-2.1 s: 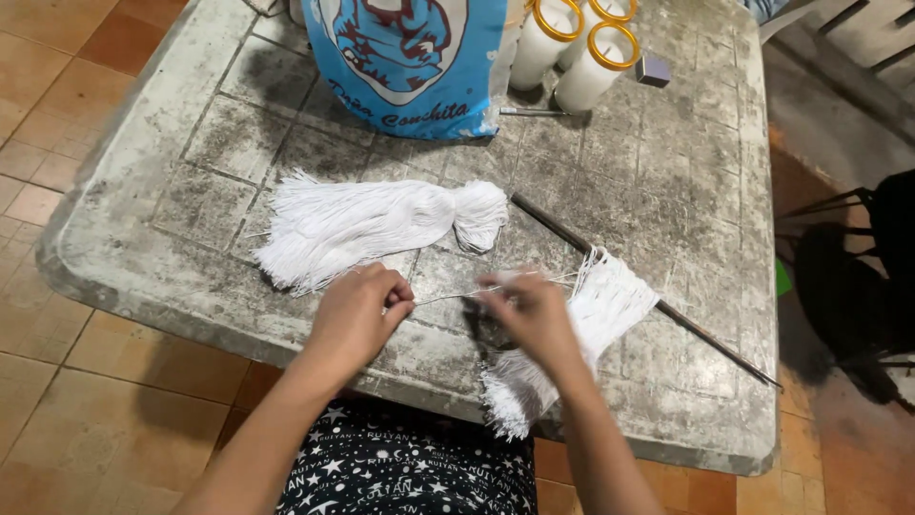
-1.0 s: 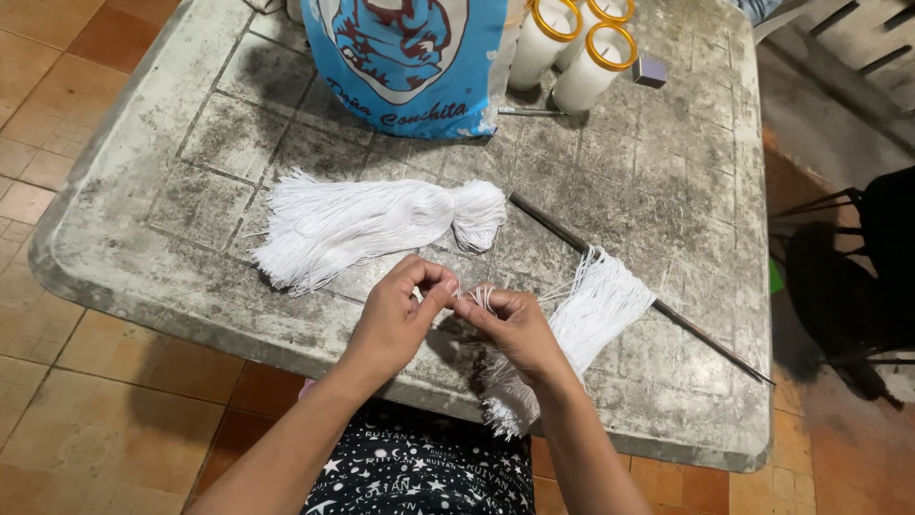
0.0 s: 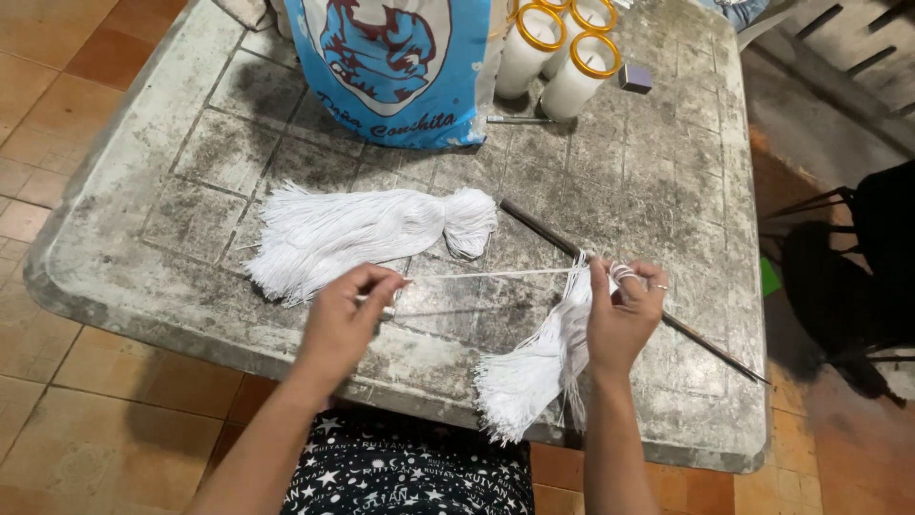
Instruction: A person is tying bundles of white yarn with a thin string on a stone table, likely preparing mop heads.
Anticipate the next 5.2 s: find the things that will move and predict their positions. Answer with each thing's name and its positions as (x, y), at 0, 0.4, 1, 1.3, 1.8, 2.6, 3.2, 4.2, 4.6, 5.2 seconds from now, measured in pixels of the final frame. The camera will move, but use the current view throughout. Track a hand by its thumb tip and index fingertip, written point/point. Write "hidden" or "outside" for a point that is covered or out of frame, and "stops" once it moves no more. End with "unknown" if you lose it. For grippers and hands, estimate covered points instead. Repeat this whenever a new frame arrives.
bunch of white string loops: (623, 275) (499, 291) (548, 299) (545, 296) (538, 301) (522, 291) (520, 299) (509, 293) (513, 287) (496, 307)
thin white string: (493, 273) (478, 295) (464, 327) (469, 333) (513, 305) (504, 302) (479, 311) stops
left hand: (399, 292)/(405, 296) (465, 299)/(465, 295) (493, 319)/(496, 312) (508, 330)/(504, 325) (505, 301)/(503, 308) (504, 305)/(502, 304) (469, 282)/(461, 271) (484, 307)/(485, 289) (468, 305)/(475, 302) (481, 310)/(485, 303)
right hand: (589, 263)/(593, 265) (460, 306)/(483, 309) (516, 323)/(518, 318) (516, 312)/(518, 305) (514, 318)/(520, 316) (515, 301)/(507, 308) (508, 308)/(499, 314) (475, 316)/(482, 309) (499, 308)/(497, 304) (476, 323)/(483, 328)

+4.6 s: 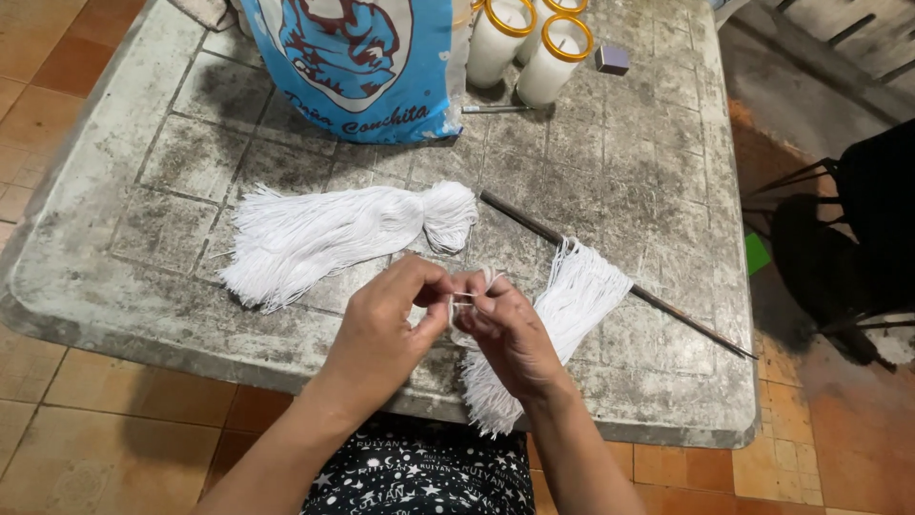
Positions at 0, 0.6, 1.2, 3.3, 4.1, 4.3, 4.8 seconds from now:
bunch of white string loops: (489, 279) (472, 301) (498, 293) hidden (611, 247) (578, 248) (457, 281)
thin white string: hidden hidden hidden hidden (462, 297) (452, 300) (409, 309)
left hand: (442, 301)/(448, 297) (455, 304)/(457, 298) (473, 335)/(480, 365) (424, 227)/(436, 219) (360, 317)/(367, 294) (367, 317)/(369, 310) (372, 318)/(363, 317)
right hand: (475, 301)/(474, 297) (453, 318)/(461, 323) (526, 262)/(484, 245) unknown

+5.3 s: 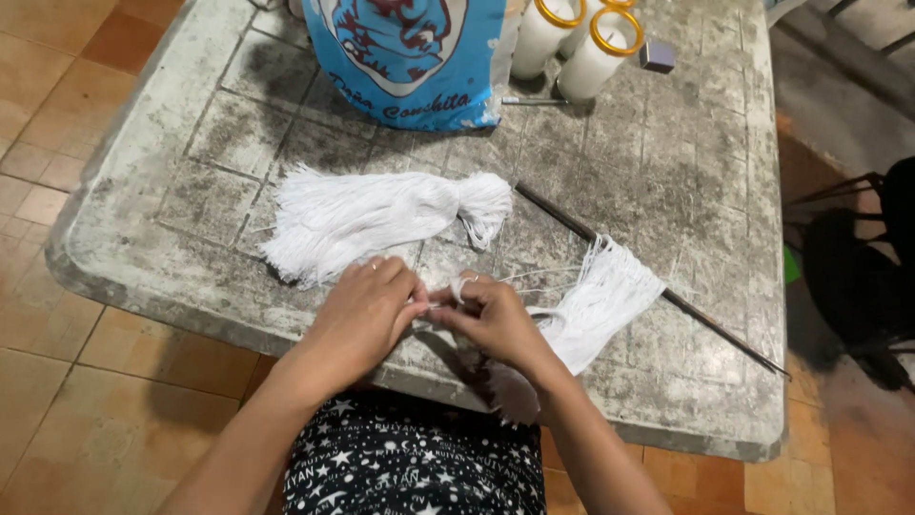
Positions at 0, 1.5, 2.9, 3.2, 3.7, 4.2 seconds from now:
bunch of white string loops: (460, 289) (535, 286) (549, 243) (566, 265) (579, 260) (553, 269)
thin white string: (433, 305) (484, 272) (504, 275) (488, 276) (546, 274) (515, 288)
left hand: (423, 315)/(412, 309) (463, 259)/(468, 276) (490, 293)/(494, 300) (504, 284)/(508, 274) (532, 321)/(521, 315) (513, 269)/(509, 273)
right hand: (434, 332)/(446, 315) (506, 284)/(503, 294) (499, 253)/(502, 245) (522, 277)/(528, 278) (535, 263)/(543, 260) (522, 280)/(525, 277)

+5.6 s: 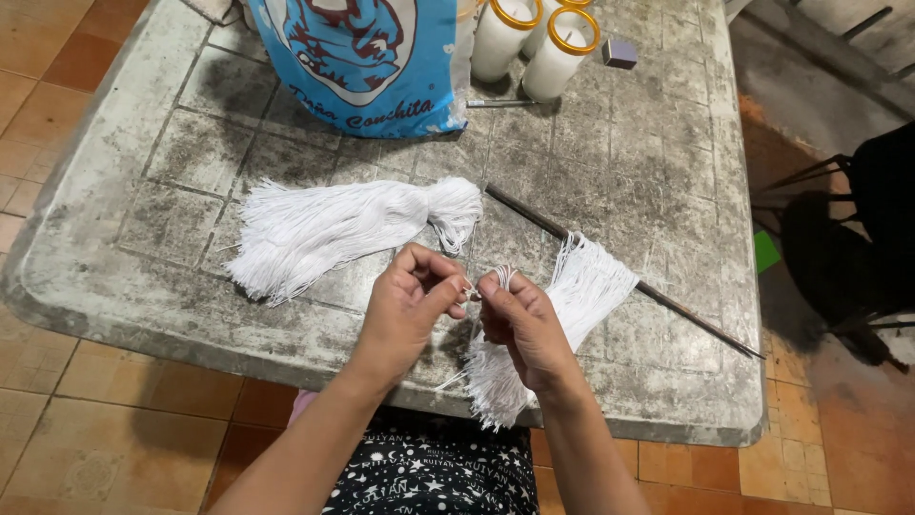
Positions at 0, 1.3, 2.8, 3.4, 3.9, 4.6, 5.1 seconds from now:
bunch of white string loops: (503, 278) (488, 272) (484, 244) (493, 245) (501, 282) (589, 240) (619, 253)
thin white string: hidden hidden hidden (454, 256) (453, 283) (510, 269) (460, 299)
left hand: (459, 281)/(447, 276) (455, 280)/(458, 265) (410, 226)/(424, 218) (420, 229)/(431, 224) (411, 230)/(427, 221) (465, 287)/(490, 259) (351, 305)/(358, 291)
right hand: (486, 283)/(482, 294) (457, 299)/(461, 304) (441, 267)/(449, 261) (452, 266)/(464, 261) (464, 322)/(470, 318) (536, 240)/(543, 229) (568, 258)/(586, 257)

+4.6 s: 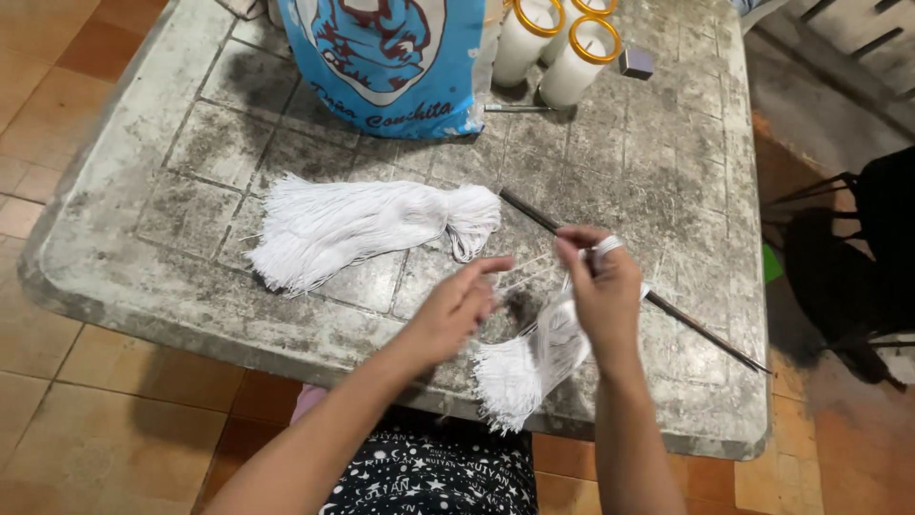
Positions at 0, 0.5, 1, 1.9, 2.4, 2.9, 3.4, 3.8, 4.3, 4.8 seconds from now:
bunch of white string loops: (606, 249) (632, 261) (457, 290) (633, 271) (505, 278) (559, 293) (575, 291) (588, 298) (586, 298) (565, 299)
thin white string: (526, 275) (472, 301) (415, 307) (492, 263) (461, 288) (465, 302) (488, 306) (540, 300) (548, 296) (529, 297)
left hand: (482, 291)/(507, 264) (364, 304)/(371, 290) (401, 318)/(394, 311) (398, 277)/(404, 279) (457, 292)/(456, 286) (479, 301)/(483, 297) (508, 325)/(507, 320) (538, 299)/(529, 300) (547, 306)/(538, 299) (529, 299)/(539, 297)
right hand: (552, 247)/(559, 235) (581, 265)/(599, 265) (423, 327)/(427, 305) (585, 253)/(592, 257) (453, 299)/(459, 292) (490, 315)/(491, 302) (515, 297)/(523, 290) (525, 300)/(531, 293) (545, 295)/(545, 302) (532, 301)/(528, 308)

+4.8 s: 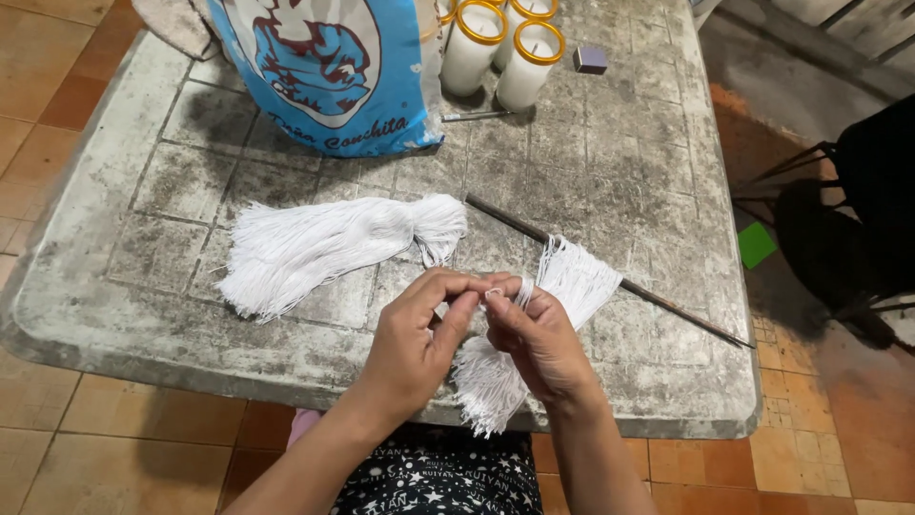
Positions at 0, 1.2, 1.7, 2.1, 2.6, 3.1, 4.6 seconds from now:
bunch of white string loops: (523, 293) (525, 312) (529, 294) (503, 309) (503, 296) (475, 313) (540, 330)
thin white string: (483, 295) (455, 310) (478, 305) (480, 301) hidden hidden hidden
left hand: (476, 295)/(488, 292) (446, 284)/(447, 292) (469, 303)/(464, 311) (467, 297)/(461, 297) (477, 324)/(479, 321) (482, 342)/(470, 329) (410, 242)/(431, 234)
right hand: (491, 298)/(489, 306) (480, 309)/(475, 312) (487, 303)/(475, 286) (486, 310)/(478, 335) (546, 262)/(490, 233) (499, 280)/(484, 295) (461, 340)/(467, 321)

